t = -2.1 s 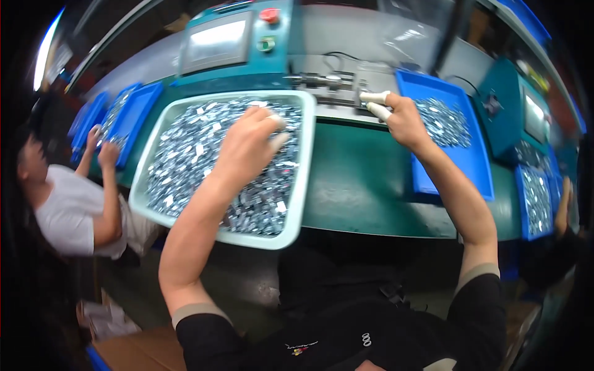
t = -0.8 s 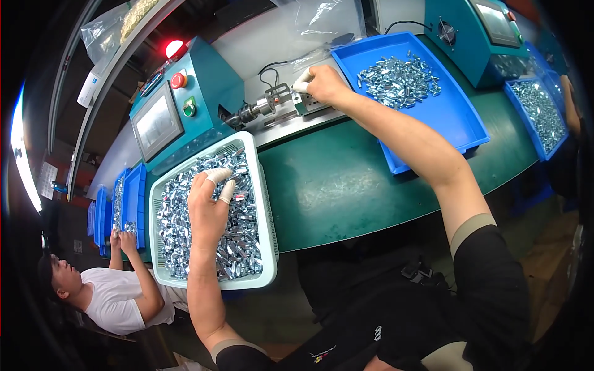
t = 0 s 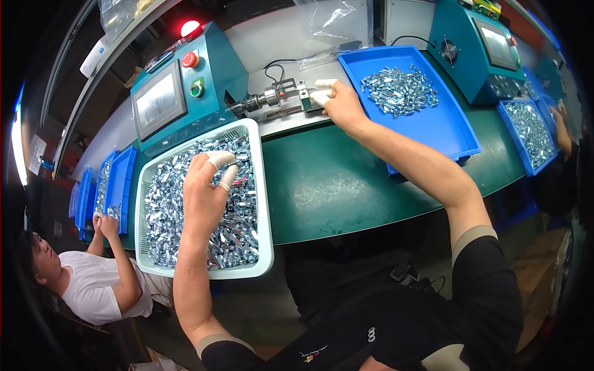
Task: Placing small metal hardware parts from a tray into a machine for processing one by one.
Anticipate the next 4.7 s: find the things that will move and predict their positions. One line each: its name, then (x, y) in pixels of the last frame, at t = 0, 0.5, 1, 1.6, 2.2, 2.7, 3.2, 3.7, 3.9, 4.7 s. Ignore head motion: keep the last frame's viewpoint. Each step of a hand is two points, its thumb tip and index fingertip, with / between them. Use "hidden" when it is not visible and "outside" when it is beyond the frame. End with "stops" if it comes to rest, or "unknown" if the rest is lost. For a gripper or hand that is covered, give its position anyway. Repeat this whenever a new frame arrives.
sliding metal fixture with green block: (309, 100) (295, 101) (294, 101) (296, 100) (289, 101) (287, 101) (293, 100) (295, 103) (310, 98) (312, 98)
small silver metal part: (302, 92) (289, 93) (289, 93) (291, 91) (283, 94) hidden hidden hidden (301, 88) hidden
left hand: (232, 170)/(231, 157) (235, 172)/(234, 160) (214, 138)/(206, 105) (206, 113)/(192, 87) (233, 169)/(221, 140) (249, 185)/(245, 158) (252, 189)/(248, 162) (256, 188)/(251, 162) (253, 187)/(249, 160) (234, 172)/(226, 152)
right hand: (313, 95)/(317, 83) (300, 111)/(300, 89) (300, 115)/(300, 91) (300, 116)/(299, 90) (294, 123)/(293, 94) (291, 122)/(291, 95) (306, 104)/(306, 85) (309, 106)/(309, 84) (312, 102)/(315, 81) (337, 69)/(342, 56)

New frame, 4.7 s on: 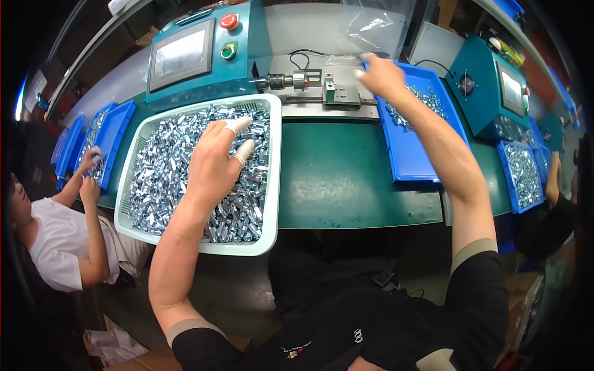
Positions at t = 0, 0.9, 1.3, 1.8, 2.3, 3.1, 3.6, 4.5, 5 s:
sliding metal fixture with green block: (336, 93) (336, 93) (336, 93) (336, 93) (336, 93) (327, 93) (314, 92) (317, 92) (332, 92)
small silver metal part: hidden (231, 119) (293, 94) (329, 79) (327, 81) (320, 83) (308, 83) (316, 82) (320, 82)
left hand: (250, 142)/(247, 119) (227, 129)/(223, 109) (234, 134)/(230, 114) (243, 144)/(243, 121) (248, 145)/(247, 121) (255, 149)/(255, 122) (255, 154)/(257, 128) (248, 154)/(249, 128) (248, 153)/(251, 127)
right hand: (363, 74)/(370, 63) (251, 134)/(247, 132) (300, 101)/(297, 90) (333, 79)/(336, 77) (329, 79)/(335, 79) (332, 99)/(335, 77) (320, 97)/(319, 79) (325, 98)/(325, 80) (334, 81)/(342, 70)

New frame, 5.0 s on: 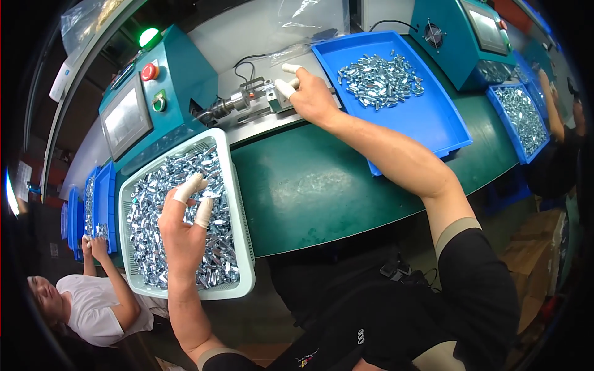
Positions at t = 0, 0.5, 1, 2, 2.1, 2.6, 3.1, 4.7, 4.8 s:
sliding metal fixture with green block: (277, 98) (279, 99) (279, 99) (279, 99) (279, 99) (279, 99) (279, 99) (253, 107) (255, 106)
small silver metal part: hidden hidden hidden (269, 99) (288, 90) (276, 80) (274, 83) (250, 100) (251, 99)
left hand: (208, 201)/(199, 177) (208, 196)/(201, 172) (199, 189)/(186, 167) (201, 186)/(194, 167) (208, 182)/(203, 160) (212, 192)/(201, 168) (211, 194)/(199, 174) (209, 199)/(199, 172) (209, 199)/(200, 173)
right hand: (277, 84)/(285, 67) (268, 82)/(272, 71) (313, 76)/(314, 59) (272, 107)/(273, 103) (292, 95)/(292, 92) (280, 81)/(281, 76) (276, 82)/(281, 78) (270, 119)/(267, 91) (271, 117)/(268, 90)

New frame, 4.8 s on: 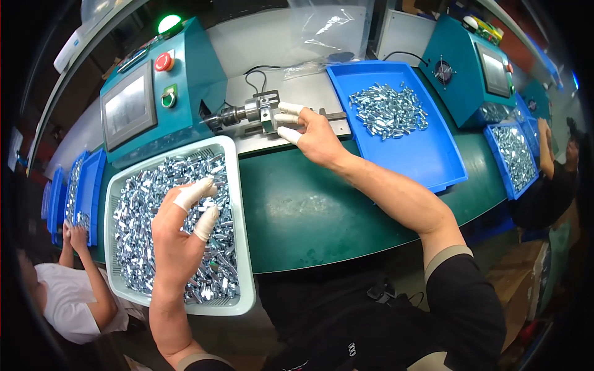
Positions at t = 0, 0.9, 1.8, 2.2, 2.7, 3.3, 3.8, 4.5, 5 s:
sliding metal fixture with green block: (269, 120) (294, 120) (294, 120) (294, 120) (294, 120) (294, 120) (294, 120) (276, 120) (268, 122)
small silver metal part: hidden hidden hidden (202, 161) (301, 91) (283, 98) (286, 99) (272, 106) (263, 109)
left hand: (215, 211)/(209, 182) (204, 195)/(199, 171) (190, 183)/(182, 164) (180, 177)/(173, 160) (196, 187)/(190, 168) (199, 189)/(194, 169) (202, 189)/(198, 169) (206, 191)/(201, 171) (208, 197)/(205, 175)
right hand: (282, 133)/(281, 105) (276, 99)/(286, 84) (267, 125)/(265, 112) (213, 167)/(214, 157) (302, 94)/(304, 88) (286, 97)/(293, 95) (290, 97)/(296, 96) (284, 126)/(286, 100) (277, 134)/(278, 105)

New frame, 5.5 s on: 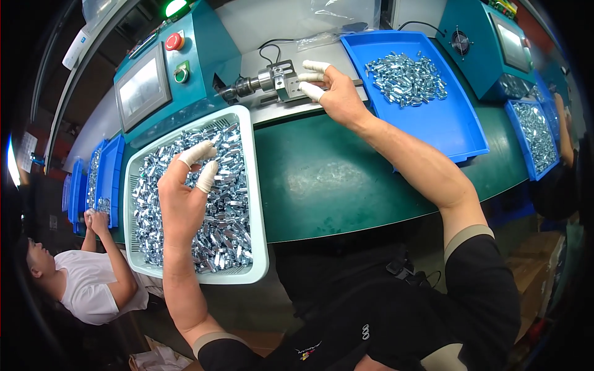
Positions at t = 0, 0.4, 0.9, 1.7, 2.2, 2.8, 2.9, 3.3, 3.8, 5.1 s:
sliding metal fixture with green block: (288, 88) (288, 88) (309, 85) (309, 85) (309, 85) (309, 85) (309, 85) (309, 85) (309, 85) (283, 82)
small silver metal part: hidden hidden hidden hidden (195, 138) (311, 63) (305, 62) (298, 68) (298, 67) (276, 75)
left hand: (213, 164)/(209, 145) (212, 165)/(208, 145) (213, 162)/(209, 144) (197, 155)/(190, 141) (187, 150)/(179, 136) (200, 155)/(195, 139) (200, 156)/(195, 140) (198, 157)/(194, 140) (200, 158)/(196, 140) (215, 171)/(213, 151)
right hand: (301, 88)/(302, 65) (305, 82)/(308, 63) (291, 70)/(301, 58) (318, 90)/(312, 78) (219, 148)/(212, 146) (313, 63)/(314, 58) (308, 64)/(310, 60) (300, 67)/(305, 66) (301, 70)/(308, 68) (284, 100)/(286, 78)

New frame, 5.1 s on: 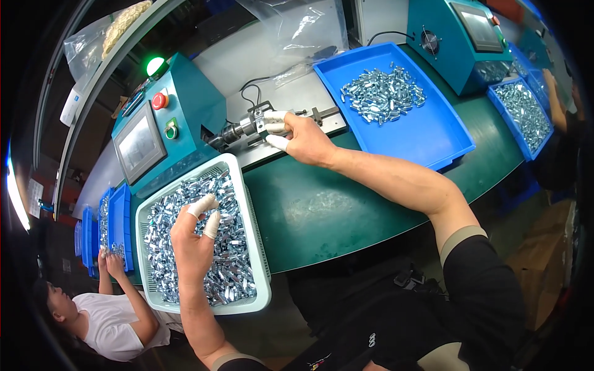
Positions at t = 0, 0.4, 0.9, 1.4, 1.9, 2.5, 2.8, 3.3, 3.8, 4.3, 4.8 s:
sliding metal fixture with green block: (263, 125) (265, 126) (283, 121) (285, 127) stops
small silver metal part: (257, 118) (264, 115) (272, 112) (267, 112) (269, 112) hidden hidden hidden hidden hidden hidden
small silver metal part: hidden hidden hidden hidden hidden hidden (208, 185) (208, 194) (296, 94) (275, 106) (274, 105)
left hand: (216, 215)/(211, 198) (216, 217)/(211, 201) (213, 216)/(207, 197) (215, 208)/(209, 191) (215, 207)/(209, 191) (203, 198)/(197, 185) (204, 200)/(198, 187) (127, 206)/(154, 179) (192, 201)/(186, 185) (206, 208)/(198, 189) (209, 207)/(201, 189)
right hand: (269, 140)/(267, 118) (275, 136)/(272, 116) (276, 132)/(281, 102) (274, 110)/(278, 99) (276, 108)/(278, 99) (340, 93)/(338, 76) (230, 194)/(220, 190) (221, 194)/(211, 192) (295, 93)/(295, 89) (277, 105)/(283, 103) (275, 103)/(286, 100)

